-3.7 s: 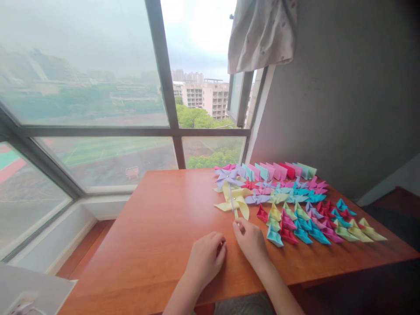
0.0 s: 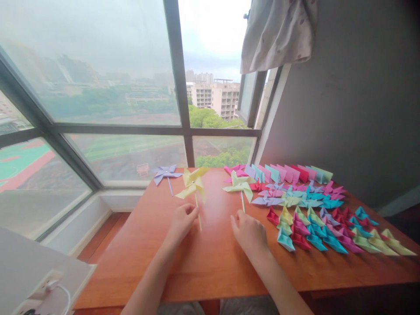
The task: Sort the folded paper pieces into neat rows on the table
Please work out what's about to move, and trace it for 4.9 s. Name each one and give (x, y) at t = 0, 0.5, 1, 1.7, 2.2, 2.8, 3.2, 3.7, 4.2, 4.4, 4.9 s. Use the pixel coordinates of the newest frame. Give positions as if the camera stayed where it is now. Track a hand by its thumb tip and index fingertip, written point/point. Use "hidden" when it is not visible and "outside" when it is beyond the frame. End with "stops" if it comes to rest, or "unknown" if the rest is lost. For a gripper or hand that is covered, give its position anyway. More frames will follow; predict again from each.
yellow paper pinwheel: (193, 184) (149, 191) stops
light green paper pinwheel: (240, 185) (240, 184) (205, 179) (180, 181) (180, 182) (178, 179) (147, 191) (154, 213) (159, 213) stops
pink paper pinwheel: (236, 171) (236, 171) (236, 171) (236, 171) (232, 172) (224, 172) (202, 172) (181, 174) stops
left hand: (198, 208)/(197, 216) (169, 203)/(164, 214) (212, 207)/(211, 216) (182, 197)/(180, 206) (178, 200)/(176, 201) (175, 204)/(173, 207) (150, 226)/(148, 232) (158, 241)/(157, 249) (157, 226)/(159, 223) (159, 220)/(161, 214) (160, 223)/(158, 218)
right hand: (234, 219)/(238, 222) (246, 214)/(248, 216) (217, 214)/(218, 216) (238, 194)/(243, 194) (239, 196)/(241, 195) (231, 196)/(230, 199) (209, 195)/(208, 199) (195, 205)/(193, 205) (177, 246)/(183, 244) (177, 251)/(180, 245) (180, 249)/(181, 247)

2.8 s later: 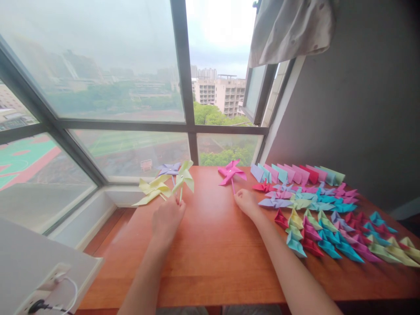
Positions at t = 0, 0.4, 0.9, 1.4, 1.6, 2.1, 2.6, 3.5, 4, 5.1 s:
light green paper pinwheel: (183, 178) (152, 191) (160, 214) (166, 212) (167, 210) (165, 211) (168, 212) (167, 210) (164, 202) (154, 196)
pink paper pinwheel: (231, 171) (208, 170) (186, 173) stops
left hand: (180, 203)/(177, 206) (154, 226)/(152, 231) (163, 241)/(161, 249) (162, 226)/(164, 223) (164, 220)/(165, 213) (164, 223)/(163, 217) (159, 227)/(164, 213) (158, 220)/(159, 214) (160, 218)/(162, 208) (164, 219)/(160, 206)
right hand: (237, 196)/(236, 199) (214, 195)/(213, 198) (200, 204)/(197, 204) (182, 247)/(188, 245) (182, 252)/(185, 246) (185, 250)/(185, 248) (188, 247)/(189, 247) (184, 252)/(184, 251) (179, 254)/(174, 251) (183, 243)/(180, 245)

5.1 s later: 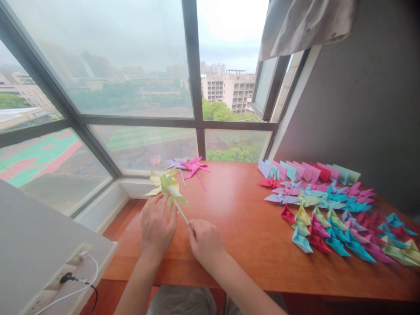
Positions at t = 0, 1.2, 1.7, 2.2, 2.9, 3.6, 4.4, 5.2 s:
light green paper pinwheel: (165, 186) (153, 203) stops
bunch of red, teal, yellow and pink paper boats: (318, 229) (318, 229) (318, 229) (313, 228) (224, 200) (198, 181) stops
bunch of purple, pink and red paper cranes: (291, 188) (291, 188) (291, 188) (291, 188) (291, 188) (291, 188) (295, 186) (268, 189)
light green paper crane: (308, 199) (308, 199) (308, 199) (308, 199) (308, 199) (308, 199) (303, 197) (281, 226)
left hand: (174, 206)/(170, 195) (215, 225)/(219, 219) (275, 247)/(274, 223) (320, 258)/(303, 216) (221, 211)/(225, 191) (225, 203)/(228, 193) (294, 196)/(285, 179) (260, 190)/(264, 190)
right hand: (191, 230)/(188, 231) (227, 220)/(223, 217) (339, 230)/(339, 221) (321, 224)/(320, 217) (230, 193)/(226, 191) (274, 195)/(271, 190) (305, 186)/(310, 180) (270, 181)/(266, 180)

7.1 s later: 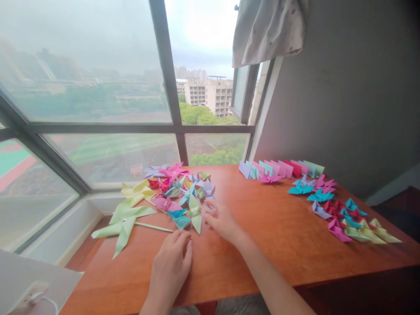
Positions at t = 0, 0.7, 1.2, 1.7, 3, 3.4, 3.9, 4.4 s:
bunch of red, magenta, purple and green paper boats: (337, 219) (336, 218) (298, 220) (284, 229) (238, 214) (166, 206) (178, 218) (150, 219)
left hand: (191, 241)/(194, 241) (258, 256)/(267, 256) (256, 256)/(265, 254) (269, 246)/(260, 213) (233, 219)/(240, 208) (159, 209)/(158, 198) (178, 215)/(173, 202) (180, 210)/(185, 202)

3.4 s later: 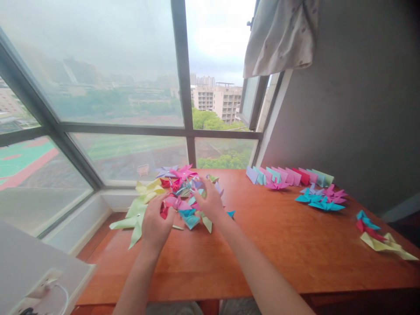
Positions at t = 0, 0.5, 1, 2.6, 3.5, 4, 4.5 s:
bunch of red, magenta, purple and green paper boats: (178, 203) (189, 215) (163, 214) (164, 216) stops
bunch of yellow, red and teal paper boats: (378, 237) (378, 237) (378, 237) (373, 230) (285, 226) (226, 206) (226, 206)
left hand: (172, 206)/(172, 195) (189, 212)/(185, 200) (190, 208)/(195, 202) (186, 230)/(190, 222) (258, 262)/(266, 247) (241, 249)/(249, 240) (251, 244)/(261, 240)
right hand: (196, 192)/(197, 178) (234, 202)/(232, 192) (233, 221)/(230, 207) (383, 225)/(381, 220) (282, 213)/(280, 210) (266, 196)/(264, 192) unknown

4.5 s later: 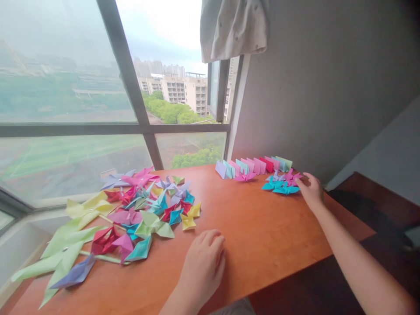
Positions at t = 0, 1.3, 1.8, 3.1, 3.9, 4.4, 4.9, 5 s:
bunch of teal and pink paper cranes: hidden (274, 197) (266, 206) (153, 205) stops
pink paper crane: (245, 177) (245, 177) (245, 177) (241, 177) (217, 184) (178, 204) (175, 206) (175, 206)
teal paper crane: hidden hidden hidden (188, 205) (178, 241) (162, 258) stops
left hand: (217, 254)/(228, 246) (274, 204)/(272, 184) (262, 205)/(265, 188) (177, 202)/(180, 193) (165, 243)/(169, 247) (150, 223)/(151, 211) (139, 221)/(134, 211) (142, 225)/(138, 213)

